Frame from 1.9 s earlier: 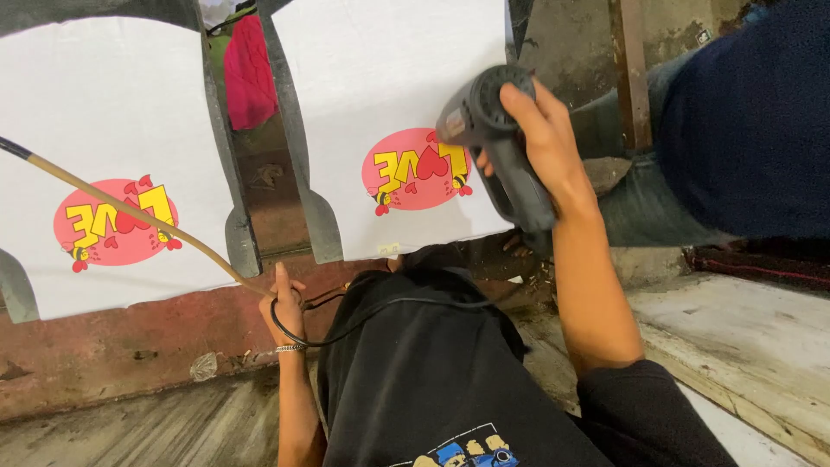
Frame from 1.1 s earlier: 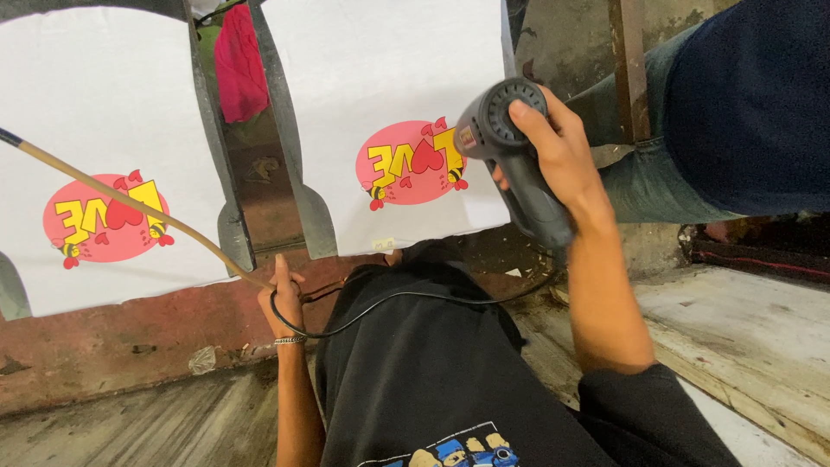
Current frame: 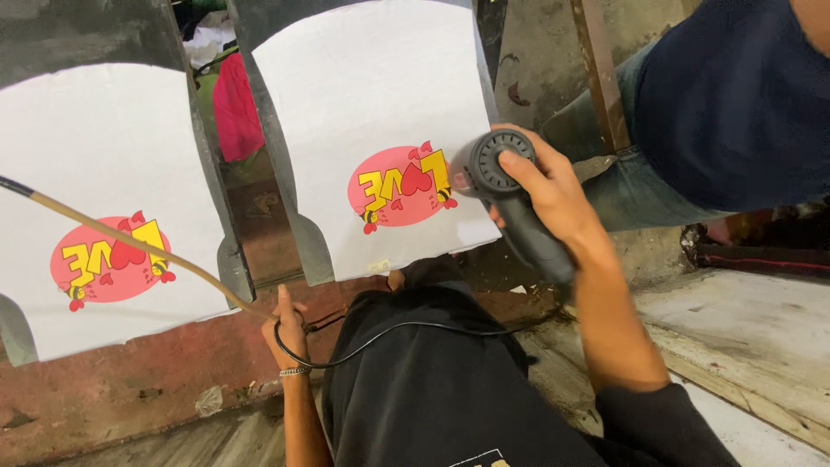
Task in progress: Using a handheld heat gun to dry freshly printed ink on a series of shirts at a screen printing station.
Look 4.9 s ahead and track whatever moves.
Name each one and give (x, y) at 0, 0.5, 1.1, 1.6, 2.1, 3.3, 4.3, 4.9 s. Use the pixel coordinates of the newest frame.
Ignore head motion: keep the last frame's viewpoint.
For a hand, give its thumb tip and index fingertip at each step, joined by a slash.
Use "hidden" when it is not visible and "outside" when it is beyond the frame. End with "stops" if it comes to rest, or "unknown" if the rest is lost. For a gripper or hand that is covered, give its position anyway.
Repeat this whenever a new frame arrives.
black heat gun: (508, 195) (499, 201) (477, 159) (479, 180) (444, 201) (440, 209) (489, 151) (497, 220)
tan extension cord with black tape: (136, 244) (131, 247) (100, 231) (89, 226) (82, 216) (8, 194) outside (39, 188)
left hand: (281, 289)/(307, 313) (281, 294)/(304, 322) (299, 295)/(304, 310) (306, 300)/(298, 301) (308, 295)/(305, 303) (292, 302)/(294, 310) (296, 305)/(297, 312) (299, 296)/(299, 304)
right hand: (503, 158)/(487, 132) (489, 162)/(473, 157) (474, 115)/(460, 117) (459, 138)/(443, 136) (425, 163)/(404, 154) (416, 189)/(404, 157) (478, 100)/(475, 87) (487, 180)/(463, 167)

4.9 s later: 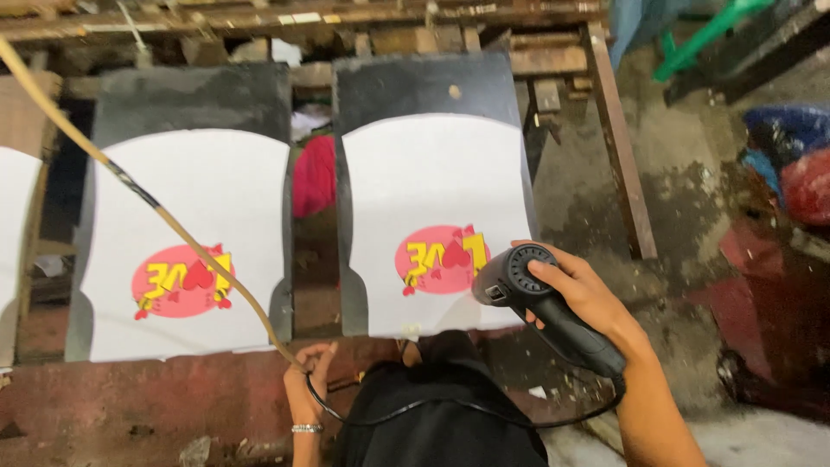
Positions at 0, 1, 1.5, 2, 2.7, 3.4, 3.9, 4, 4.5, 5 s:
black heat gun: (534, 298) (441, 254) (388, 240) (103, 278) outside outside (29, 302) (17, 298) (8, 271) (8, 290)
tan extension cord with black tape: (162, 213) (164, 275) (90, 307) outside (42, 248) (47, 234) (61, 215) (65, 198) (34, 204) (57, 218)
left hand: (333, 346)/(331, 353) (287, 382)/(272, 358) (143, 409)/(175, 401) outside outside/(12, 380) outside/(40, 380) (3, 353)/(15, 397) outside/(35, 383) outside outside/(36, 388)
right hand: (530, 262)/(508, 249) (422, 224)/(408, 211) (388, 201)/(374, 198) (85, 242)/(100, 228) outside/(11, 258) outside/(10, 249) (4, 271)/(41, 258) outside/(30, 254) outside/(22, 221) outside/(18, 225)

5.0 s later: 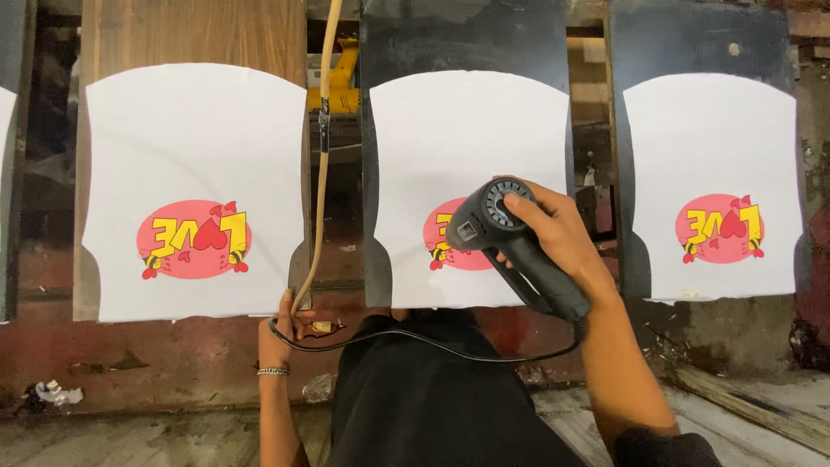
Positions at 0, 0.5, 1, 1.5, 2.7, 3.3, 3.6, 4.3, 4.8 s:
black heat gun: (508, 240) (521, 237) (550, 261) (549, 238) (583, 225) (581, 207) (585, 211) (596, 264) (592, 279)
tan extension cord with black tape: (323, 156) (321, 164) (313, 163) (317, 160) (318, 156) (329, 160) (318, 159) (359, 179) (353, 170)
left hand: (286, 292)/(314, 327) (287, 288)/(309, 337) (285, 291)/(310, 331) (285, 290)/(307, 337) (290, 290)/(300, 336) (302, 295)/(323, 335) (296, 298)/(324, 328) (325, 306)/(345, 342) (328, 299)/(344, 340)
right hand: (502, 187)/(492, 171) (524, 199)/(515, 176) (543, 218)/(531, 199) (553, 200)/(537, 189) (597, 185)/(579, 192) (599, 165)/(582, 178) (603, 170)/(586, 179) (604, 222)/(588, 213) (604, 241)/(586, 227)

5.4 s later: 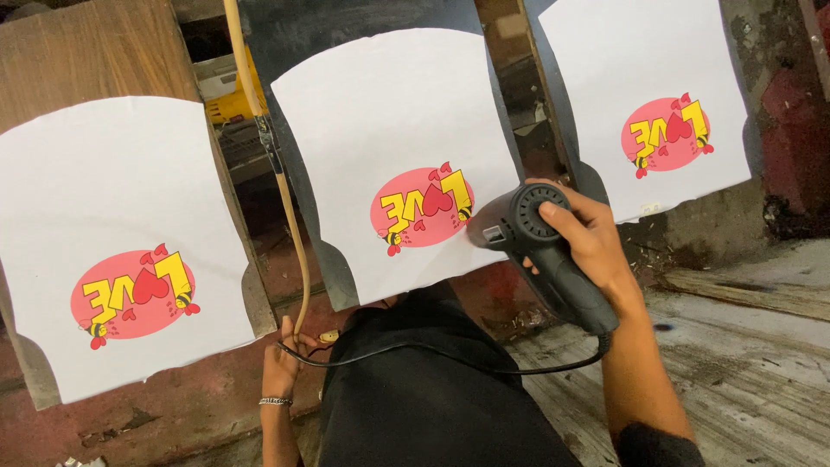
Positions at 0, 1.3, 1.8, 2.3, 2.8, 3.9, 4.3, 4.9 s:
black heat gun: (538, 246) (445, 198) (442, 221) (418, 151) (95, 307) outside outside outside
tan extension cord with black tape: (280, 175) (280, 187) (261, 208) (157, 203) outside (24, 254) (18, 261) (29, 266)
left hand: (288, 321)/(317, 352) (278, 336)/(315, 354) (278, 366)/(303, 375) (153, 444)/(215, 437) outside outside outside outside
right hand: (540, 205)/(523, 192) (423, 162)/(410, 139) (411, 192)/(397, 167) (468, 116)/(455, 116) (89, 299)/(85, 241) outside outside outside

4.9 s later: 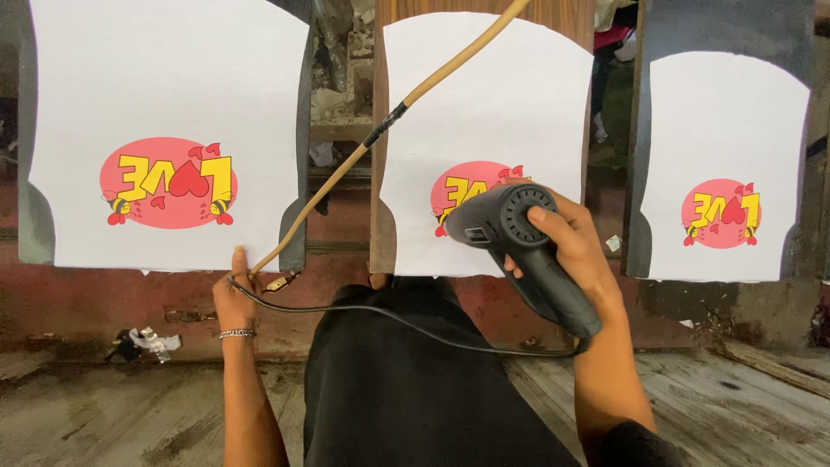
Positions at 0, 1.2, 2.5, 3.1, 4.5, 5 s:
black heat gun: (523, 246) (514, 240) (550, 223) (560, 238) (583, 225) (606, 233)
tan extension cord with black tape: (368, 141) (365, 139) (359, 134) (389, 134) (395, 134) (439, 105)
left hand: (240, 249)/(265, 284) (237, 248)/(261, 293) (234, 249)/(260, 292) (262, 253)/(292, 286) (273, 252)/(298, 290) (276, 243)/(301, 287)
right hand: (524, 209)/(503, 206) (524, 206)/(505, 185) (565, 201)/(548, 208) (571, 196)/(554, 223) (605, 188)/(579, 197) (633, 197)/(613, 173)

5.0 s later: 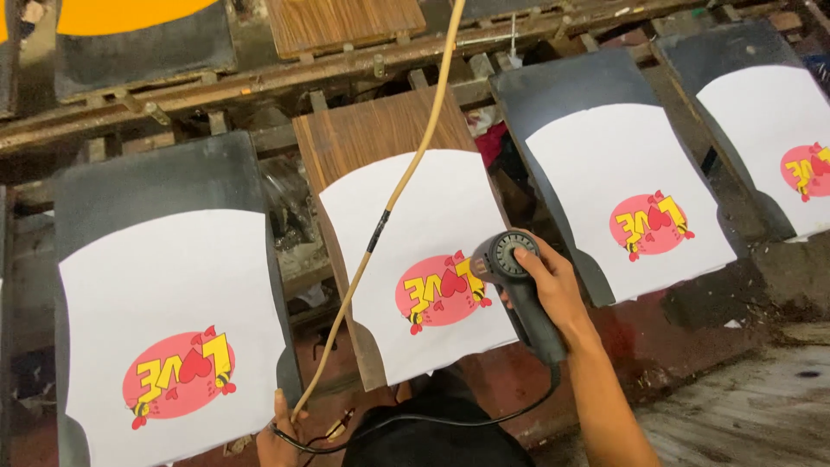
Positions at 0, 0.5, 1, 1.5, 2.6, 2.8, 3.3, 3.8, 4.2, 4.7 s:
black heat gun: (516, 283) (534, 297) (515, 254) (522, 244) (541, 292) (552, 281) (552, 302) (544, 277) (508, 261) (508, 277)
tan extension cord with black tape: (380, 227) (334, 238) (340, 260) (314, 268) (355, 271) (352, 276) (353, 278) (349, 284) stops
left hand: (278, 389)/(310, 424) (283, 408)/(294, 418) (327, 410)/(301, 436) (291, 458)/(311, 433) (291, 419)/(302, 448) (290, 421)/(300, 452) (297, 417)/(311, 448) (295, 424)/(312, 452) (292, 427)/(308, 463) (292, 423)/(314, 451)
right hand: (516, 250)/(503, 237) (531, 260)/(513, 260) (516, 223)/(505, 229) (518, 213)/(507, 221) (535, 261)/(515, 253) (550, 248)/(536, 238) (543, 272)/(524, 263) (539, 247)/(524, 240) (497, 230)/(481, 224) (500, 248)/(485, 248)

